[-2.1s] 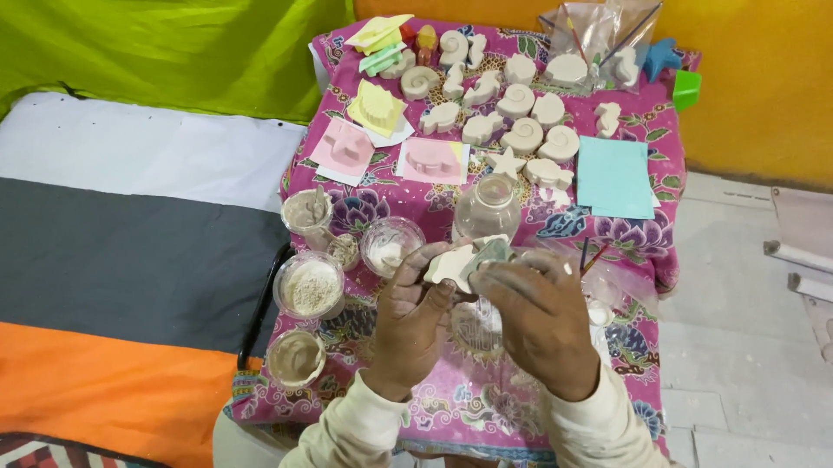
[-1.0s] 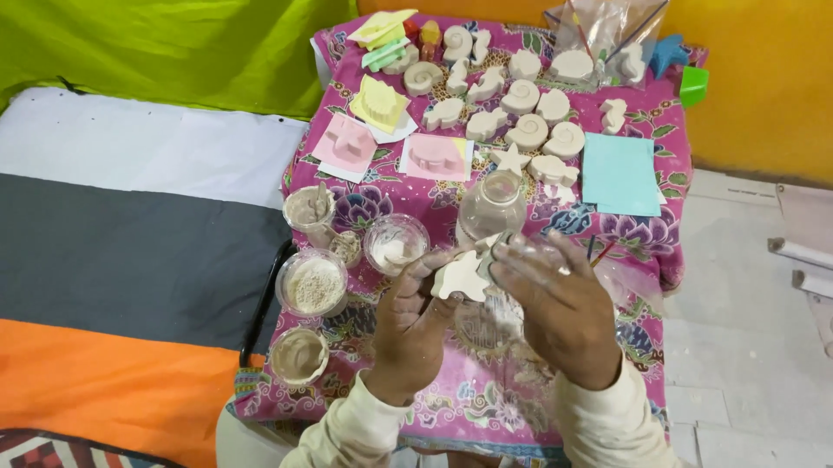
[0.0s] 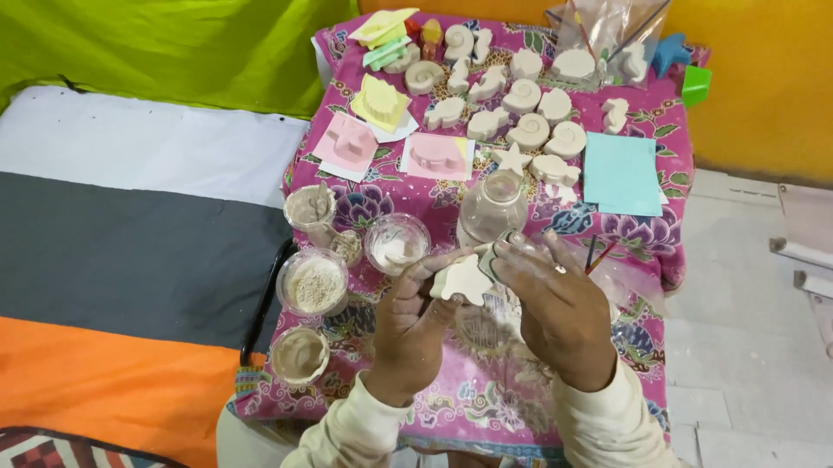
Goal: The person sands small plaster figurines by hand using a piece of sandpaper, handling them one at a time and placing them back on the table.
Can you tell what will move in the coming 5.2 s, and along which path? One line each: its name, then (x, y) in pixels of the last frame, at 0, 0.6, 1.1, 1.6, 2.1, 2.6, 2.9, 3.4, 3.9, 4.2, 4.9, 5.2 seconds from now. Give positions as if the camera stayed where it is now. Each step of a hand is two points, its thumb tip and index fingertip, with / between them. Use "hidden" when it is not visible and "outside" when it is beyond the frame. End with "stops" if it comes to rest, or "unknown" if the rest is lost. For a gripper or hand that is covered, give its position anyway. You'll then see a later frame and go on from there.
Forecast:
gray-green piece of sandpaper: (492, 261) (463, 314) (457, 318) (463, 304) (484, 268) (472, 280) (489, 252) (449, 315) (484, 260) stops
left hand: (457, 298)/(456, 257) (455, 296)/(452, 257) (459, 297)/(456, 262) (456, 296)/(456, 259) (459, 308)/(455, 269) (454, 306)/(453, 260) (455, 304)/(452, 261) (447, 299)/(449, 258) (448, 309)/(446, 262) (451, 313)/(448, 269) (454, 314)/(449, 269) (442, 309)/(440, 265)
right hand: (512, 281)/(497, 266) (497, 322)/(468, 316) (488, 345)/(464, 325) (493, 326)/(470, 311) (503, 282)/(492, 267) (504, 294)/(481, 283) (513, 273)/(498, 253) (480, 337)/(455, 324) (508, 278)/(491, 265) (515, 278)/(499, 261) (507, 292)/(492, 268) (508, 277)/(494, 256)

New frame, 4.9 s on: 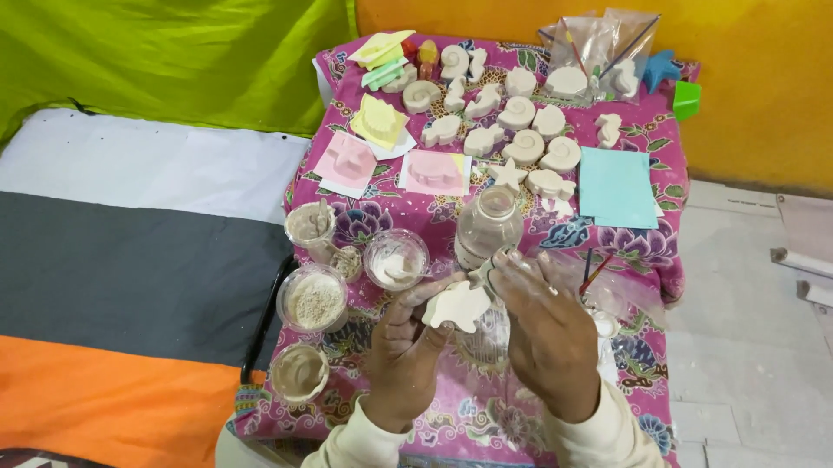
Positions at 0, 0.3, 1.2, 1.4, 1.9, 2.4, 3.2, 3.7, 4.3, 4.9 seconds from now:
white plaster dolphin figurine: (461, 304) (455, 299) (448, 298) (446, 298) (446, 299) (453, 296) (455, 298) (453, 301) (435, 291) (450, 295)
gray-green piece of sandpaper: (485, 276) (481, 272) (541, 243) (535, 255) (507, 305) (497, 293) (495, 299) (536, 262) (541, 283) (552, 294)
left hand: (450, 330)/(445, 285) (438, 325)/(437, 282) (419, 315)/(424, 272) (418, 317)/(422, 278) (417, 319)/(420, 295) (441, 322)/(436, 277) (450, 328)/(442, 279) (428, 319)/(435, 280) (394, 287)/(413, 266) (434, 318)/(440, 257)
right hand: (503, 307)/(486, 284) (504, 292)/(489, 272) (553, 269)/(547, 240) (539, 270)/(538, 247) (506, 308)/(494, 273) (515, 299)/(489, 268) (501, 305)/(482, 276) (530, 265)/(524, 238) (527, 295)/(531, 273) (524, 297)/(539, 285)

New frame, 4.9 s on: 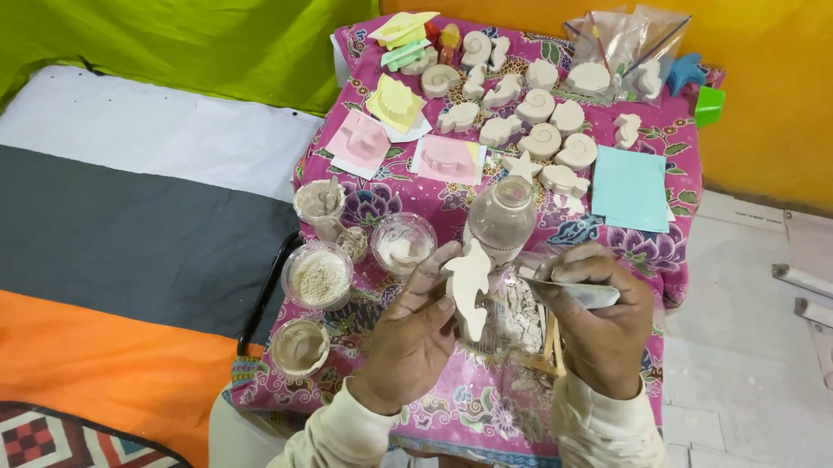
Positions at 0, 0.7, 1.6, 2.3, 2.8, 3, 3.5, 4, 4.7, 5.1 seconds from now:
white plaster dolphin figurine: (469, 283) (472, 292) (478, 288) (483, 303) (482, 303) (481, 302) (480, 307) (471, 308) stops
gray-green piece of sandpaper: (573, 291) (513, 289) (551, 273) (526, 299) (515, 304) (508, 308) (510, 305) (501, 303) (498, 316) (502, 308)
left hand: (451, 305)/(461, 245) (442, 295)/(465, 262) (457, 306)/(464, 255) (466, 309)/(479, 270) (467, 310)/(477, 274) (463, 306)/(475, 276) (468, 306)/(480, 276) (456, 298)/(471, 269) stops
right hand: (543, 291)/(561, 281) (513, 289)/(512, 266) (565, 288)/(570, 253) (522, 288)/(540, 284) (518, 287)/(555, 298) (510, 296)/(545, 309) (512, 289)/(551, 305) (505, 289)/(541, 304) (498, 305)/(536, 321) (506, 291)/(546, 305)

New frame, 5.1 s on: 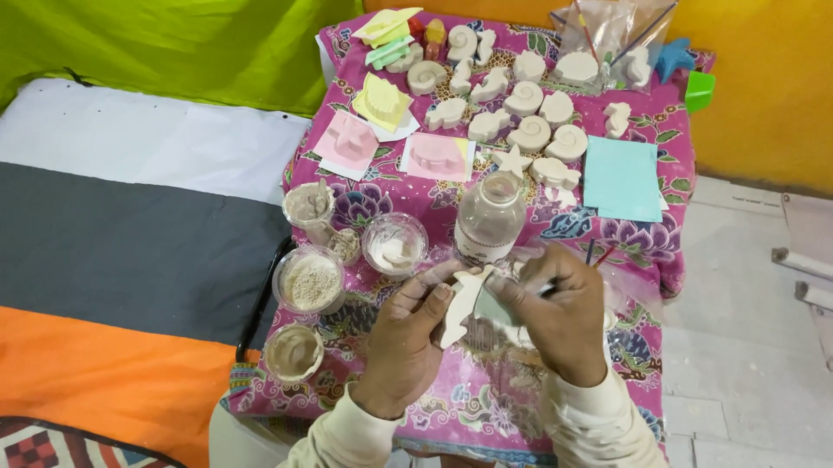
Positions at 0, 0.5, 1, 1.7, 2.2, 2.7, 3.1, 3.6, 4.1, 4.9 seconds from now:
white plaster dolphin figurine: (463, 299) (465, 299) (457, 298) (462, 295) (448, 280) (459, 284) (461, 284) (467, 283) (473, 287) (479, 291)
gray-green piece of sandpaper: (492, 303) (492, 306) (476, 304) (474, 308) (542, 263) (535, 251) (530, 274) (540, 281) (545, 301) (545, 293)
left hand: (443, 292)/(457, 264) (448, 296)/(459, 265) (444, 289)/(452, 261) (448, 290)/(452, 265) (418, 275)/(442, 247) (460, 307)/(447, 271) (452, 293)/(452, 255) (448, 294)/(458, 247) (471, 313)/(458, 258) (478, 319)/(465, 269)
right hand: (495, 286)/(536, 299) (492, 291)/(529, 302) (474, 293)/(505, 305) (474, 298)/(510, 311) (566, 254)/(586, 232) (531, 269)/(548, 263) (520, 288)/(524, 264) (528, 289)/(534, 260) (502, 311)/(524, 304) (504, 305)/(517, 295)

